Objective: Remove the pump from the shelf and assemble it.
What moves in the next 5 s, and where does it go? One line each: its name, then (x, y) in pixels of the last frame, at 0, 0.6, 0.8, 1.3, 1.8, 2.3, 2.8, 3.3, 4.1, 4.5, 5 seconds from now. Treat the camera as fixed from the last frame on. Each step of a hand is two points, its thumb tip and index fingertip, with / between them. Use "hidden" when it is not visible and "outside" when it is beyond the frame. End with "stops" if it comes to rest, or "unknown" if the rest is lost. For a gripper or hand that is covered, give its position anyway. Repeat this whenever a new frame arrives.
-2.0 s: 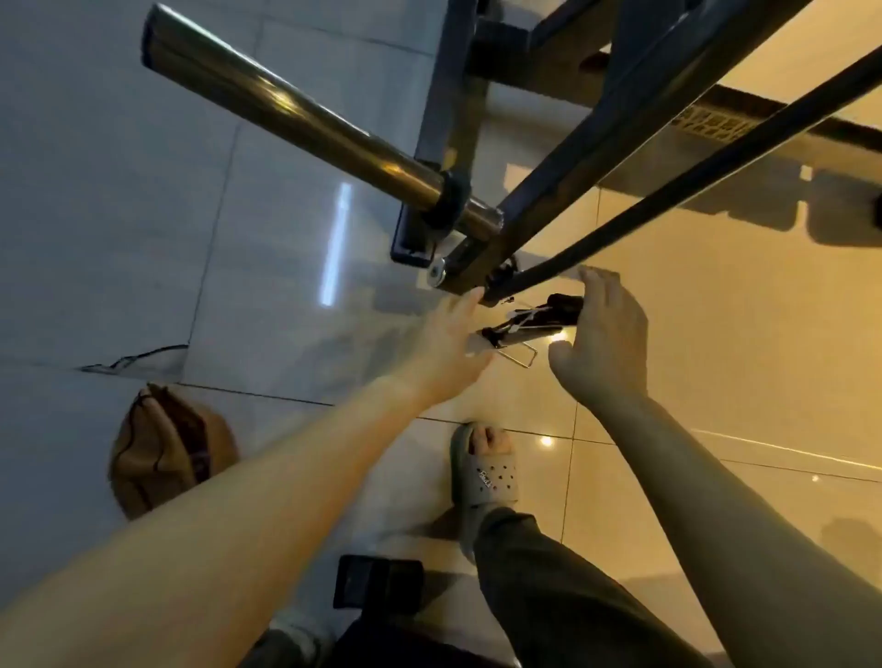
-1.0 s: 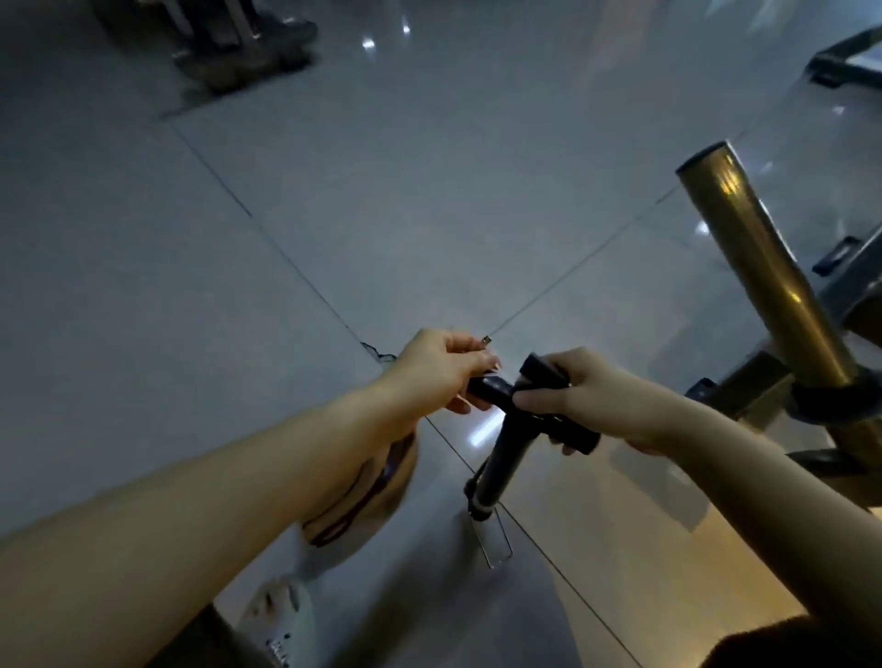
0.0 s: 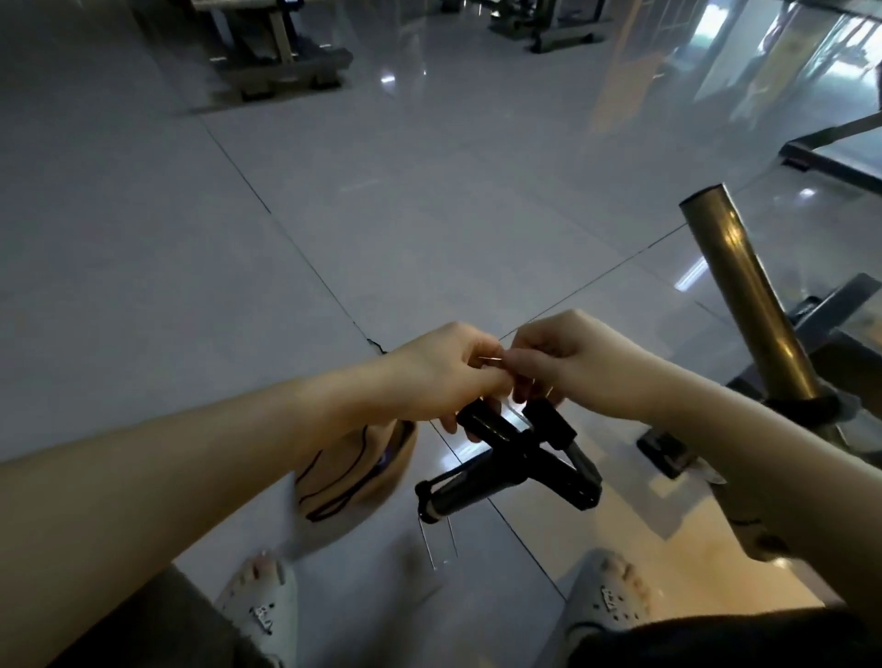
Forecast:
black hand pump with hose: (496, 466) (513, 432) (516, 435) (487, 434) (491, 444) (480, 414) (481, 404) (497, 407) (539, 400) (533, 424) (534, 468)
metal inflation needle: (489, 361) (515, 340) (515, 333) (499, 331) (528, 312) (558, 292) (549, 344) (520, 312) hidden hidden hidden
white plastic nozzle adapters: hidden (518, 387) (518, 381) (505, 380) (501, 381) (476, 336) (542, 372) (527, 380) (399, 402) (419, 419) hidden
left hand: (506, 381)/(512, 390) (513, 358)/(513, 371) (510, 351)/(511, 366) (497, 351)/(501, 367) (503, 342)/(501, 360) (461, 302)/(459, 328) (514, 328)/(512, 348) (477, 353)/(476, 369) (451, 340)/(445, 347) (444, 362)/(449, 361) (466, 413)/(474, 407)
right hand: (502, 353)/(514, 383) (529, 354)/(532, 371) (529, 344)/(537, 369) (510, 348)/(512, 372) (506, 339)/(514, 362) (571, 289)/(577, 314) (533, 339)/(522, 345) (531, 328)/(522, 338) (579, 307)/(578, 340) (552, 364)/(556, 389) (545, 424)/(548, 441)

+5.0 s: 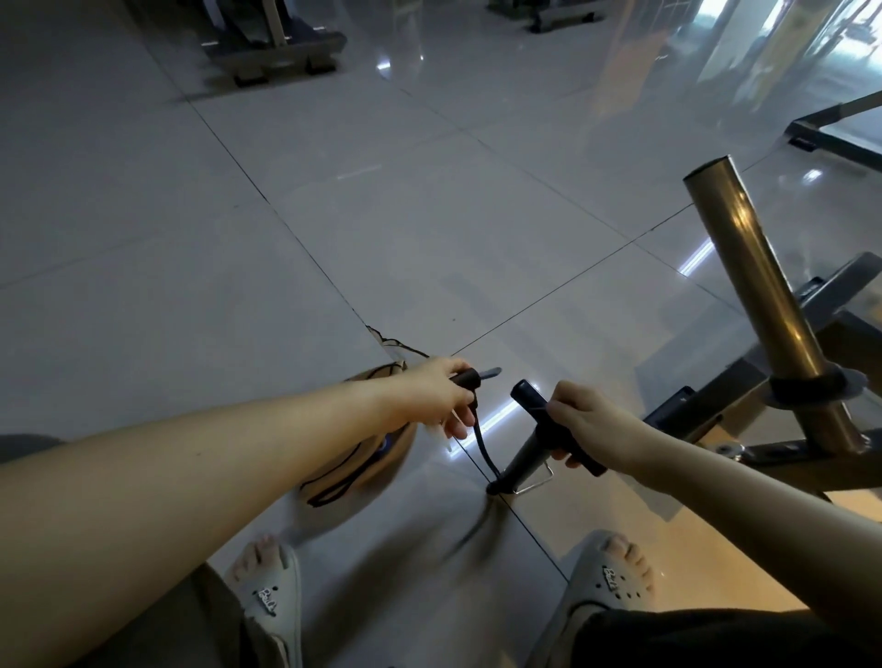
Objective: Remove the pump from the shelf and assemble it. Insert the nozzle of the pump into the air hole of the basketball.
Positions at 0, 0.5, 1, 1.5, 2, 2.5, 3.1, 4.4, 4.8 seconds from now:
black hand pump with hose: (535, 448) (555, 467) (634, 518) (576, 481) (484, 417) (471, 382) (403, 414) stops
deflated orange basketball: (356, 457) (356, 457) (356, 457) (356, 457) (352, 424) (354, 425) (328, 403) (307, 324) (283, 315)
metal inflation needle: hidden hidden hidden hidden hidden hidden (375, 344) (360, 250) (364, 264)
white plastic nozzle adapters: hidden hidden hidden (436, 388) (404, 370) (403, 365) (384, 332) hidden hidden
left hand: (466, 395)/(474, 388) (482, 381)/(482, 375) (480, 376)/(482, 353) (422, 383)/(441, 376) (405, 443)/(383, 421) (381, 431)/(363, 400) (300, 374)/(317, 370) (308, 241)/(316, 259) (319, 246)/(298, 286)
right hand: (546, 404)/(549, 421) (553, 404)/(561, 422) (541, 382)/(543, 383) (453, 377)/(460, 387) (441, 416)/(440, 416) (449, 413)/(445, 400) (381, 355)/(373, 363) (386, 253)/(376, 267) (390, 267)/(376, 282)

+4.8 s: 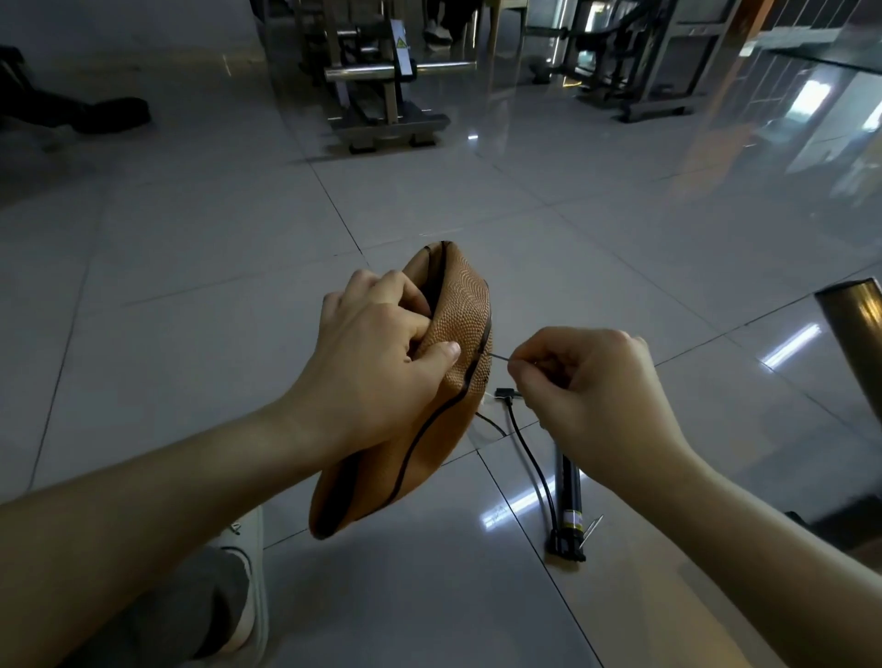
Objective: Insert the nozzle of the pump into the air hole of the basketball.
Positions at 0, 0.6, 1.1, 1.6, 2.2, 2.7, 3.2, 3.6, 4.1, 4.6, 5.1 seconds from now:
deflated orange basketball: (413, 393) (408, 417) (400, 448) (394, 476) (404, 500) (406, 509) (423, 470) (506, 439) (501, 462) (561, 557) (535, 574)
metal inflation needle: (499, 357) (492, 369) (486, 385) hidden hidden hidden hidden hidden hidden hidden hidden
left hand: (460, 335)/(429, 366) (460, 354)/(423, 387) (468, 365)/(435, 400) (466, 388)/(449, 431) (458, 389)/(427, 432) (465, 384)/(435, 428) (479, 372)/(452, 418) (510, 397)/(524, 407) (520, 363)/(464, 338) (530, 358)/(478, 371) (521, 385)/(470, 390)
right hand: (523, 363)/(509, 376) (514, 371)/(504, 386) (514, 388)/(521, 412) (502, 430)/(501, 442) (494, 410)/(488, 410) (499, 404)/(500, 410) (515, 401)/(511, 404) (547, 325)/(550, 340) (559, 316)/(549, 336) (511, 395)/(499, 396) (514, 391)/(503, 421)

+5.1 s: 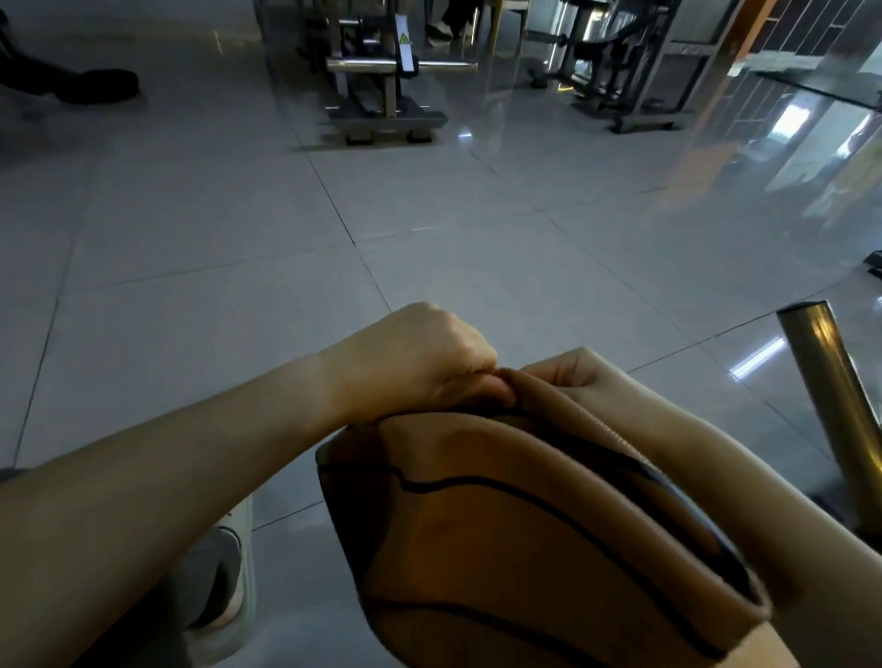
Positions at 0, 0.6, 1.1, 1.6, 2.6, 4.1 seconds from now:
black hand pump with hose: (538, 502) (538, 502) (538, 502) (538, 502) (538, 502) (532, 461)
deflated orange basketball: (531, 530) (456, 428) (420, 435) (411, 431) (423, 440) (358, 477)
left hand: (519, 379)/(471, 382) (458, 367)/(469, 368) (468, 355)/(452, 361) (467, 332)/(449, 356) (474, 343)/(463, 359) (374, 432)/(370, 430)
right hand: (511, 384)/(499, 410) (518, 358)/(500, 368) (490, 372)/(508, 381) (513, 398)/(499, 387) (505, 379)/(507, 385) (466, 496)/(454, 486)

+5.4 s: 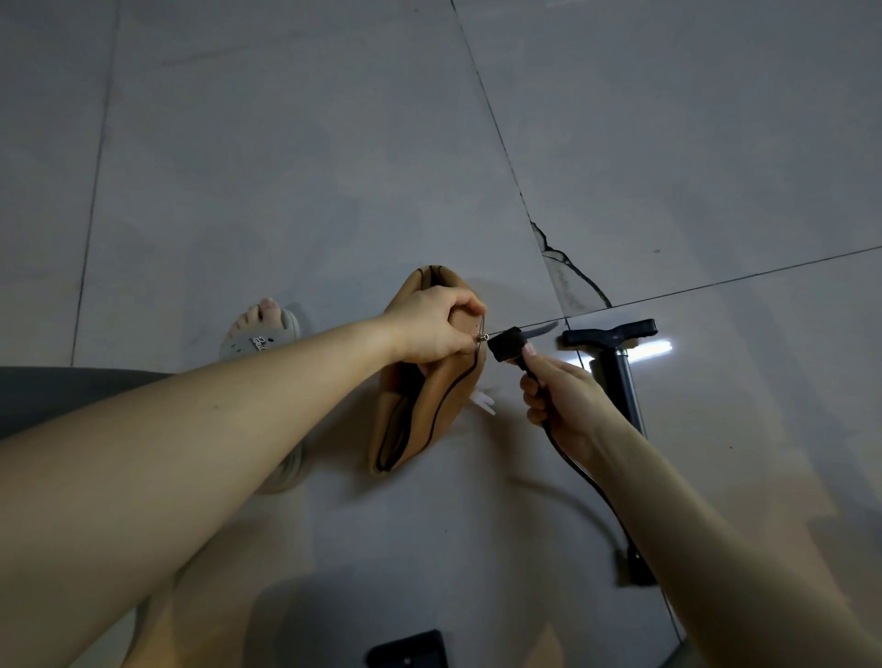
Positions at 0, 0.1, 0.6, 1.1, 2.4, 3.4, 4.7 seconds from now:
black hand pump with hose: (620, 406) (621, 409) (615, 407) (616, 402) (606, 467) (589, 457) (596, 472)
deflated orange basketball: (427, 375) (428, 375) (427, 373) (426, 374) (414, 368) (405, 369) (428, 368)
left hand: (480, 338)/(490, 304) (480, 337)/(490, 305) (478, 337)/(491, 305) (480, 331)/(494, 323) (476, 294)/(468, 318) (506, 305)/(456, 308) (477, 313)/(491, 310)
right hand: (526, 348)/(504, 361) (521, 351)/(501, 360) (514, 345)/(500, 354) (503, 348)/(487, 372) (511, 314)/(477, 359) (498, 340)/(479, 350) (508, 331)/(499, 325)

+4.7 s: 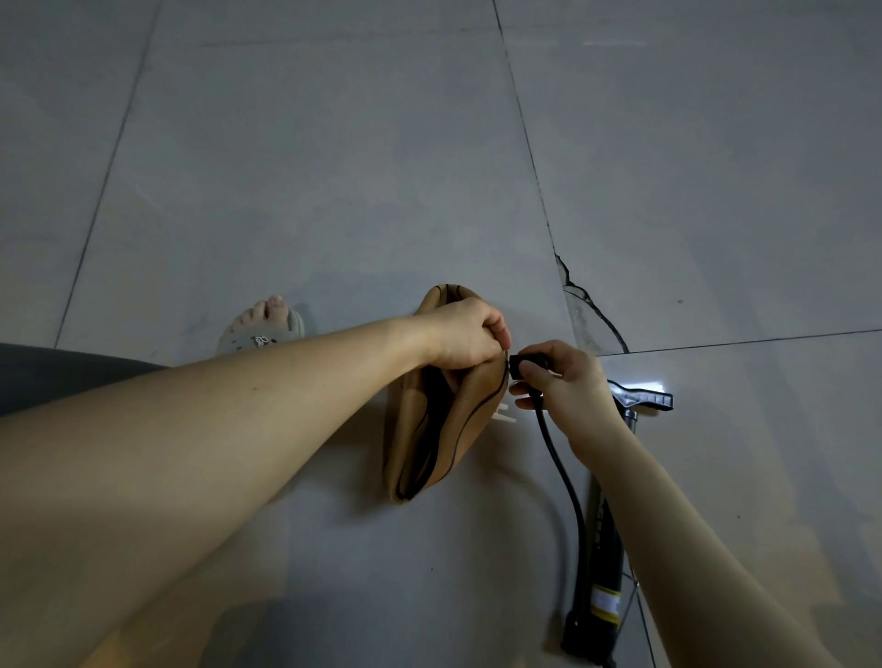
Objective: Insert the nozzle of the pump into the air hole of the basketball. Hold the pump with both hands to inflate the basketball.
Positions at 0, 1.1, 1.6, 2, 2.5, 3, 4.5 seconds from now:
black hand pump with hose: (604, 530) (704, 468) (720, 556) (726, 625) (627, 539) outside (666, 643)
deflated orange basketball: (441, 397) (434, 372) (461, 362) stops
left hand: (498, 344)/(512, 342) (488, 322)/(482, 307) (616, 420)/(640, 362) (878, 653)/(828, 535) (742, 588)/(738, 561) outside/(731, 638) (664, 551)/(660, 555)
right hand: (526, 366)/(517, 359) (702, 418)/(728, 411) (687, 508)/(706, 494) (694, 570)/(713, 513) (647, 640)/(630, 617) outside/(871, 610) (771, 616)/(789, 644)

